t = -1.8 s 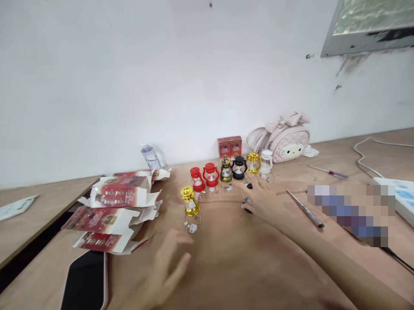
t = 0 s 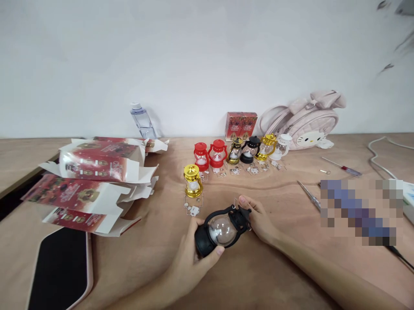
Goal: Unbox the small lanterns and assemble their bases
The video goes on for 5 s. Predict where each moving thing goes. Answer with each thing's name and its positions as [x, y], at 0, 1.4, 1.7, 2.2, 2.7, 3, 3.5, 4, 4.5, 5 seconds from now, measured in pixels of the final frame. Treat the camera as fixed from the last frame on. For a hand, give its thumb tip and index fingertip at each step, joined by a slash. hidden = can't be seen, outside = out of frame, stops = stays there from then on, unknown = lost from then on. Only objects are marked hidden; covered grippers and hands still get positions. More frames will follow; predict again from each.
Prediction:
black mini lantern: [222, 231] [208, 254] [193, 227] [195, 213] [196, 215] [195, 212] [192, 210] [198, 215] [199, 220] [197, 216]
thin wire lantern handle: [241, 207] [223, 191] [217, 194] [218, 190] stops
small white battery cover: hidden [208, 270] [201, 230] [206, 212] [207, 214] [205, 207] [202, 205] [207, 212] [208, 215] [215, 203]
left hand: [217, 245]/[209, 234] [207, 255]/[197, 242] [200, 228]/[190, 218] [199, 215]/[196, 204] [201, 217]/[199, 206] [196, 214]/[195, 203] [193, 212]/[192, 201] [197, 218]/[201, 204] [198, 224]/[201, 210] [197, 219]/[198, 206]
right hand: [239, 198]/[242, 214] [225, 199]/[225, 203] [219, 204]/[217, 197] [209, 214]/[208, 213] [215, 210]/[208, 213] [224, 200]/[217, 205] [217, 195]/[215, 198] [213, 215]/[210, 213] [213, 222]/[209, 218] [220, 205]/[216, 204]

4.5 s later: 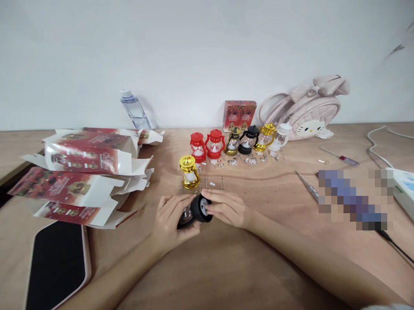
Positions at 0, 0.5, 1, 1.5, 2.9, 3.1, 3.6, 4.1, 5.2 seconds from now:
small white battery cover: [205, 207] [211, 194] [212, 181] stops
right hand: [209, 213]/[205, 210] [217, 196]/[212, 196] [213, 192]/[212, 192] [208, 202]/[206, 201] [208, 205]/[205, 202] [210, 204]/[205, 203] [209, 206]/[207, 204] [209, 206]/[206, 200] [211, 204]/[208, 205]

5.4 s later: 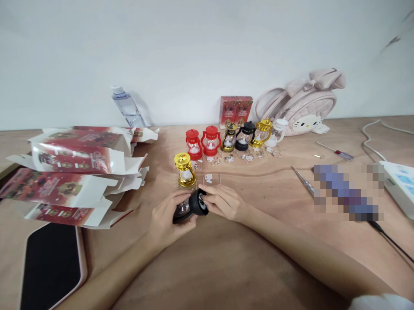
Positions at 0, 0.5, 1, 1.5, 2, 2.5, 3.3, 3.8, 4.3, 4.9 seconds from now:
black mini lantern: [190, 207] [190, 206] [190, 203] [207, 181] [200, 145] [211, 156] [210, 163] stops
left hand: [193, 211]/[192, 197] [193, 212]/[191, 197] [194, 208]/[191, 194] [213, 194]/[221, 196] [196, 139]/[208, 143] [214, 162]/[220, 153] [228, 171]/[226, 169] [204, 195]/[204, 196] [206, 189]/[207, 194] [236, 235]/[228, 242]
right hand: [207, 202]/[204, 203] [208, 200]/[204, 198] [213, 185]/[206, 184] [210, 179]/[205, 183] [210, 174]/[205, 177] [213, 191]/[205, 190] [228, 221]/[224, 227] [223, 192]/[218, 186] [222, 192]/[218, 195] [230, 106]/[224, 92]

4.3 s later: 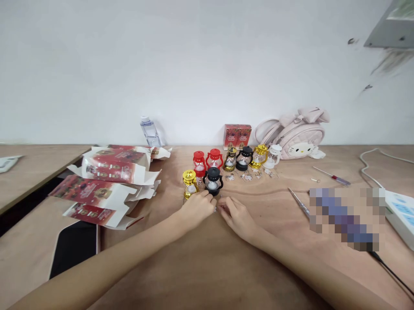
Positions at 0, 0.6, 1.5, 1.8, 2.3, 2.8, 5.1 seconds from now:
red lantern box: [231, 136] [227, 136] [245, 144] [211, 230] [205, 224] [204, 231] [173, 211]
left hand: [208, 203]/[208, 208] [232, 248]/[224, 254] [204, 259]/[209, 245] [194, 257]/[182, 229] [180, 232]/[181, 210] [185, 244]/[181, 217] [183, 232]/[179, 228]
right hand: [222, 207]/[218, 209] [231, 134]/[227, 123] [254, 155]/[265, 139] [234, 230]/[228, 208] [242, 213]/[240, 203] [226, 222]/[227, 231] [202, 243]/[218, 237]

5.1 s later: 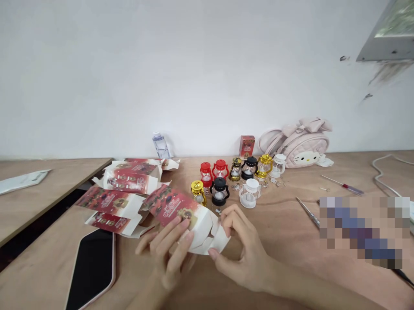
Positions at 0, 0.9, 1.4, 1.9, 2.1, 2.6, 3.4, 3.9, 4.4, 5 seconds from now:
white mini lantern: [250, 193] [250, 193] [250, 193] [250, 193] [250, 193] [247, 198] [206, 230] [207, 235] [212, 252] [199, 230]
red lantern box: [184, 219] [182, 228] [201, 253] [190, 230] [150, 151] [191, 169] stops
thin wire lantern handle: hidden hidden hidden hidden hidden hidden [214, 230] [237, 222] [233, 239] [241, 213]
left hand: [195, 239]/[192, 234] [173, 256]/[167, 261] unknown
right hand: [213, 249]/[228, 243] [222, 292]/[206, 279] [212, 262]/[195, 243] [224, 248]/[205, 243] [240, 195]/[230, 181] [248, 189]/[246, 185] [220, 248]/[219, 240] [238, 219]/[240, 233] [227, 229]/[231, 245] [240, 210]/[238, 222]

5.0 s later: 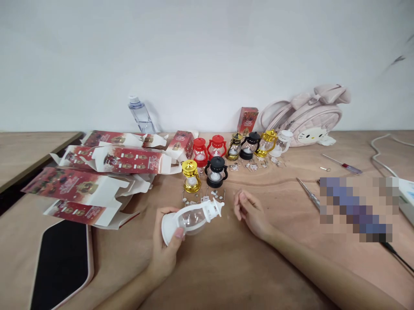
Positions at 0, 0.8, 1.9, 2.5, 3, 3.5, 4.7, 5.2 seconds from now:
white mini lantern: [191, 220] [189, 231] [183, 223] [189, 229] stops
thin wire lantern handle: [239, 196] [236, 187] [235, 189] stops
left hand: [181, 226]/[178, 216] [194, 233]/[201, 221] [190, 219]/[195, 213] [195, 232]/[205, 226] [195, 228]/[204, 222] [195, 226]/[202, 220] [194, 226]/[202, 221] [194, 229]/[204, 222]
right hand: [239, 193]/[235, 207] [228, 223]/[228, 224] [239, 185]/[238, 190] [203, 247]/[202, 247] [203, 238]/[206, 236] [208, 238]/[202, 234] [216, 233]/[205, 232] [206, 237]/[203, 238]

